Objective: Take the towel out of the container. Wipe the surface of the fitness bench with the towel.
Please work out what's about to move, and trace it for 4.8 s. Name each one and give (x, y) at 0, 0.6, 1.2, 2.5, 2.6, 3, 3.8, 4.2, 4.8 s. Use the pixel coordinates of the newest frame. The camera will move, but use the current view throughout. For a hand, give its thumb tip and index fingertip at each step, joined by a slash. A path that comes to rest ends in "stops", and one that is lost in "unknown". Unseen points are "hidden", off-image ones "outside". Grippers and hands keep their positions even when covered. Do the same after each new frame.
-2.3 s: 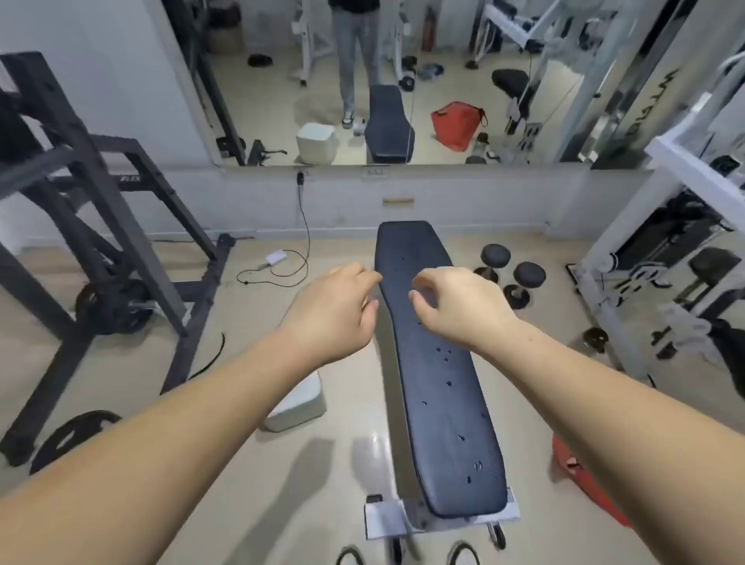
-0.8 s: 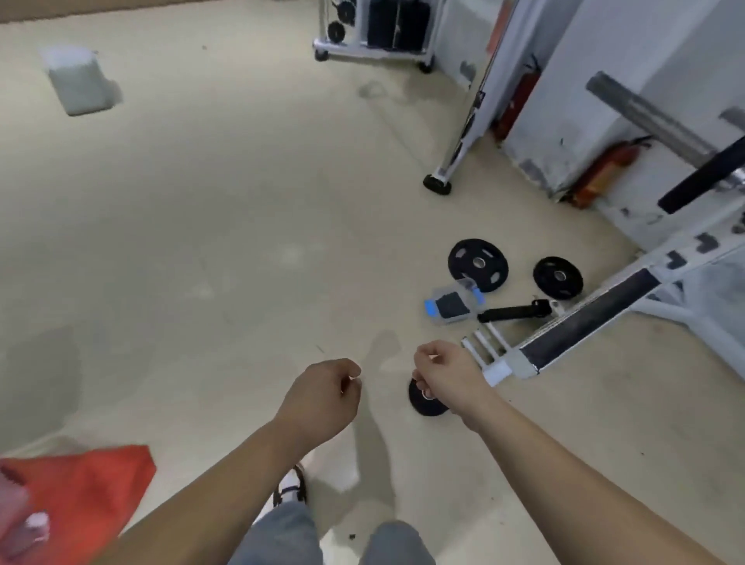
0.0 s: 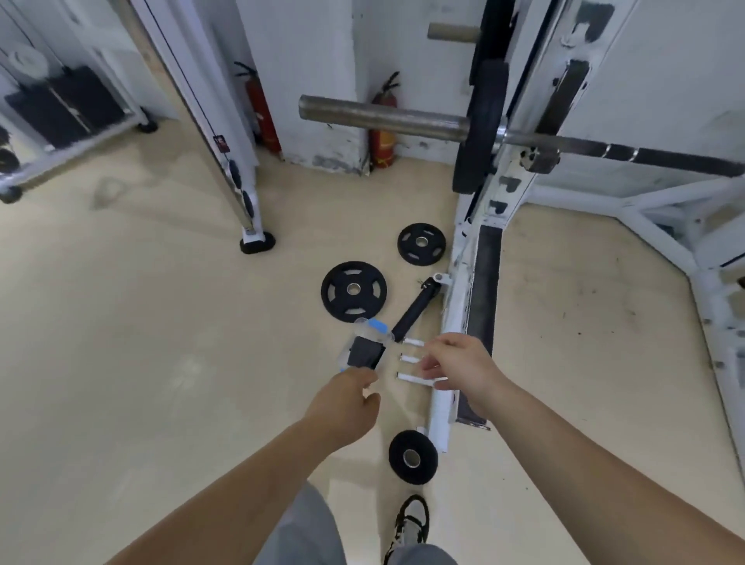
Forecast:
dark gray towel: (365, 352) (365, 352) (368, 350) (395, 314) (412, 329) (476, 521) hidden hidden hidden
left hand: (372, 393)/(375, 378) (332, 318)/(337, 312) (363, 360)/(360, 360) (386, 303)/(384, 311) (401, 313)/(400, 323) (495, 480)/(507, 477) unknown
right hand: (431, 345)/(423, 351) (390, 310)/(386, 314) (382, 361)/(380, 366) (410, 310)/(391, 317) (424, 305)/(402, 309) (553, 564)/(529, 534) unknown

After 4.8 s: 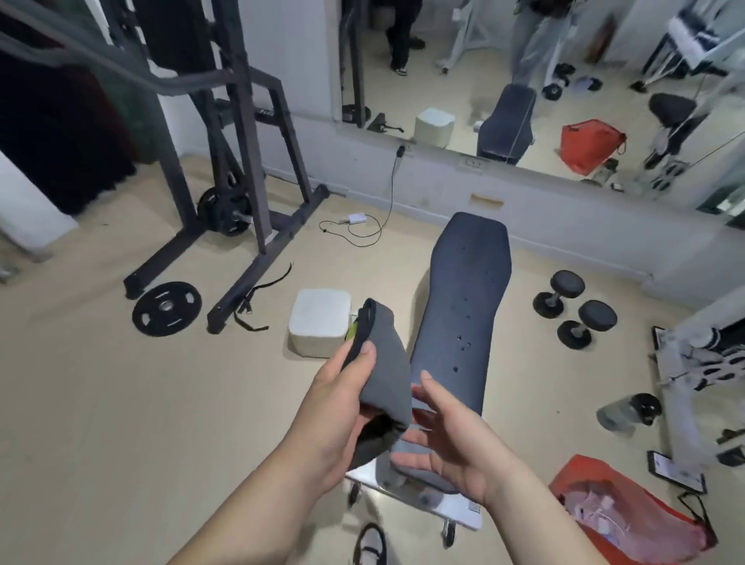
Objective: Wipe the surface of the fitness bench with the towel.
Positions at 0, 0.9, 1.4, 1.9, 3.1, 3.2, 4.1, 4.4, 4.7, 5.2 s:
dark gray towel: (383, 379) (367, 184) (448, 186) (490, 175) (503, 236) (503, 234) (471, 231) (489, 224) (455, 218) (461, 213)
left hand: (374, 346)/(393, 331) (364, 156)/(371, 162) (439, 172)/(451, 176) (481, 166)/(487, 168) (467, 225)/(469, 227) (472, 225)/(470, 227) (450, 227)/(458, 225) (449, 226)/(458, 219) stops
right hand: (416, 375)/(393, 396) (383, 180)/(378, 184) (456, 178)/(445, 188) (511, 171)/(486, 174) (497, 240)/(505, 243) (498, 238)/(504, 242) (469, 235)/(471, 238) (484, 226)/(488, 231) (449, 222)/(454, 225) (457, 216)/(461, 221)

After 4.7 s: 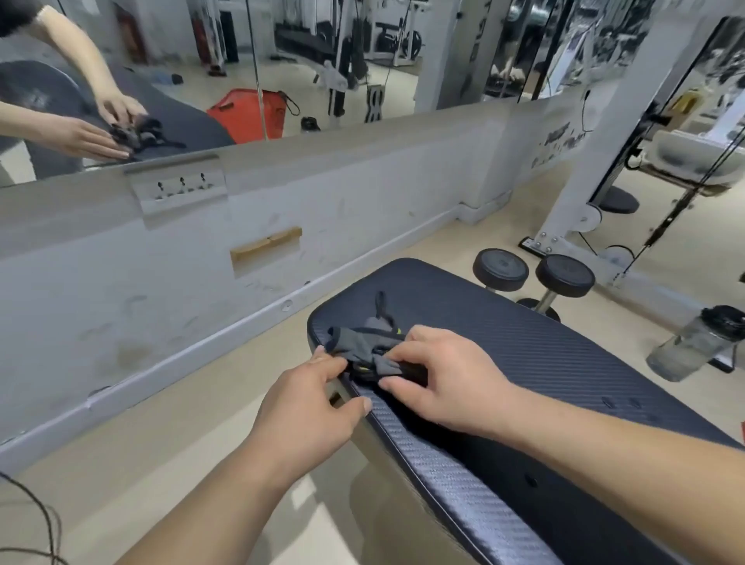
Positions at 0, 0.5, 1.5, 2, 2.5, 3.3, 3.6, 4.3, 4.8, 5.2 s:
dark gray towel: (370, 351) (345, 314) (437, 308) (479, 410) (564, 441) (585, 459) (580, 444) (605, 413) (593, 403) (559, 457)
left hand: (373, 398)/(362, 359) (369, 397)/(350, 349) (378, 394)/(360, 342) (444, 435)/(457, 405) (592, 500)/(552, 460) (629, 544)/(595, 497) (577, 490)/(555, 462) (514, 462)/(525, 431) (497, 443)/(503, 437) (504, 439)/(521, 429)
right hand: (381, 384)/(384, 370) (354, 336)/(368, 337) (438, 331)/(446, 330) (554, 422)/(534, 420) (679, 449)/(650, 444) (670, 431)/(653, 429) (681, 466)/(648, 448) (650, 437)/(632, 391) (638, 424)/(620, 388) (574, 478)/(568, 454)

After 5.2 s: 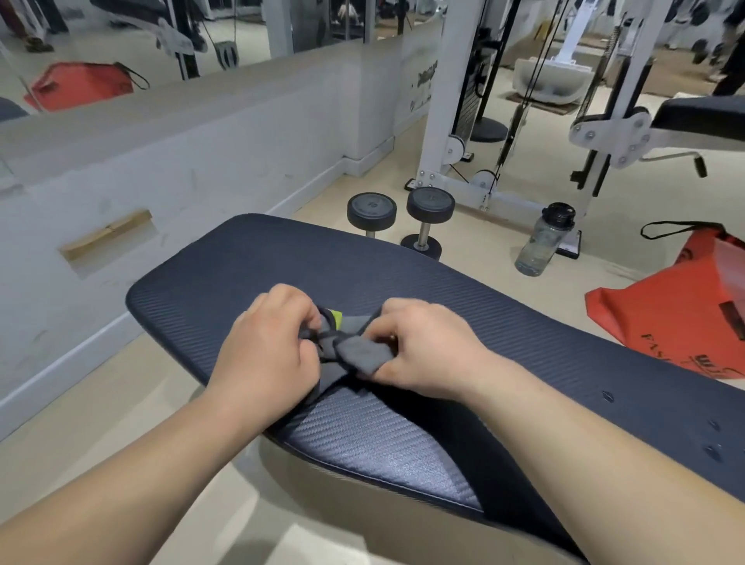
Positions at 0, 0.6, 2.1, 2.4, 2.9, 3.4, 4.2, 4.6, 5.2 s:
dark gray towel: (347, 347) (377, 320) (506, 303) (581, 391) (556, 362) (568, 319) (569, 389) (556, 423) (542, 464)
left hand: (295, 345)/(312, 333) (340, 353)/(358, 318) (505, 328)/(495, 304) (555, 425)/(570, 383) (554, 390)/(532, 362) (567, 346)/(553, 318) (521, 416)/(544, 379) (510, 454)/(535, 411) (504, 426)/(534, 434)
right hand: (356, 359)/(362, 343) (453, 304)/(430, 302) (658, 510)/(638, 377) (656, 513)/(641, 405) (661, 514)/(645, 391) (741, 419)/(677, 365) (707, 422)/(645, 388) (658, 399)/(624, 391) (563, 482)/(533, 416)

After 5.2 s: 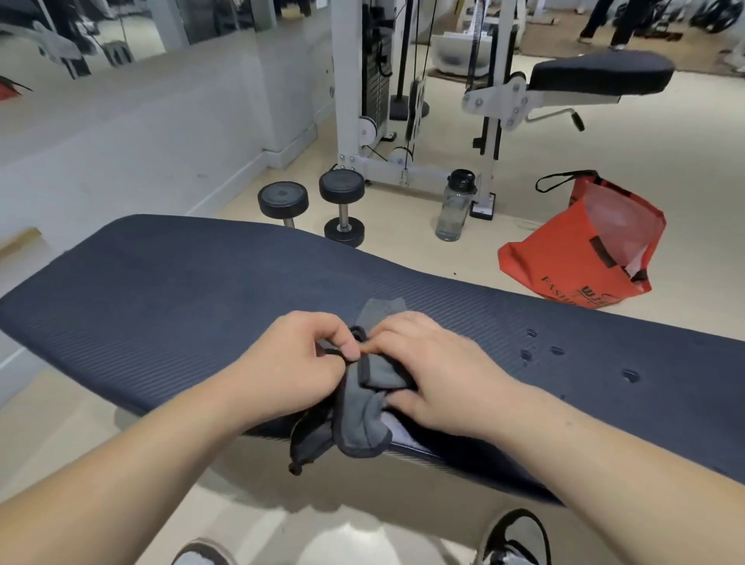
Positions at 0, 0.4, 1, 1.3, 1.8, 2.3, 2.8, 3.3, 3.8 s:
dark gray towel: (367, 384) (405, 349) (472, 342) (482, 348) (554, 333) (543, 336) (519, 343) (489, 319) (518, 355)
left hand: (330, 359)/(355, 361) (387, 363)/(383, 307) (461, 367)/(460, 326) (476, 368)/(476, 328) (529, 352)/(549, 316) (535, 358)/(533, 325) (508, 371)/(508, 333) (493, 351)/(476, 302) (535, 396)/(512, 334)
right hand: (386, 396)/(365, 349) (427, 352)/(411, 325) (593, 355)/(575, 323) (562, 426)/(576, 318) (644, 332)/(626, 314) (654, 347)/(616, 328) (611, 344)/(588, 326) (592, 331)/(578, 323) (579, 345)/(561, 337)

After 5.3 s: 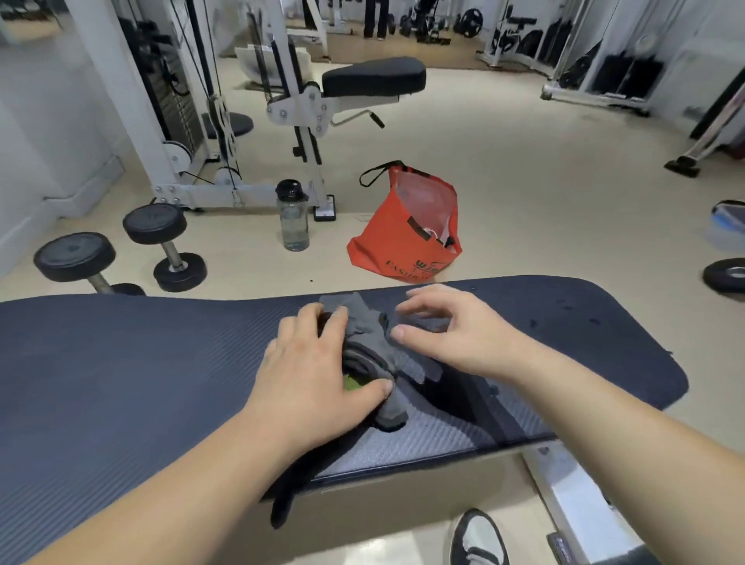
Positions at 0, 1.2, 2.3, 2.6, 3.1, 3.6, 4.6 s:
dark gray towel: (364, 350) (453, 334) (528, 373) (491, 353) (504, 378) (495, 363) (492, 306)
left hand: (389, 379)/(347, 307) (447, 370)/(459, 330) (543, 406)/(532, 358) (507, 368)/(483, 333) (549, 419)/(488, 346) (506, 385)/(481, 336) (486, 322)/(495, 281)
right hand: (396, 334)/(396, 312) (452, 396)/(460, 332) (561, 411)/(556, 354) (556, 411)/(558, 367) (541, 402)/(544, 361) (544, 354)/(543, 328) (562, 364)/(587, 283)

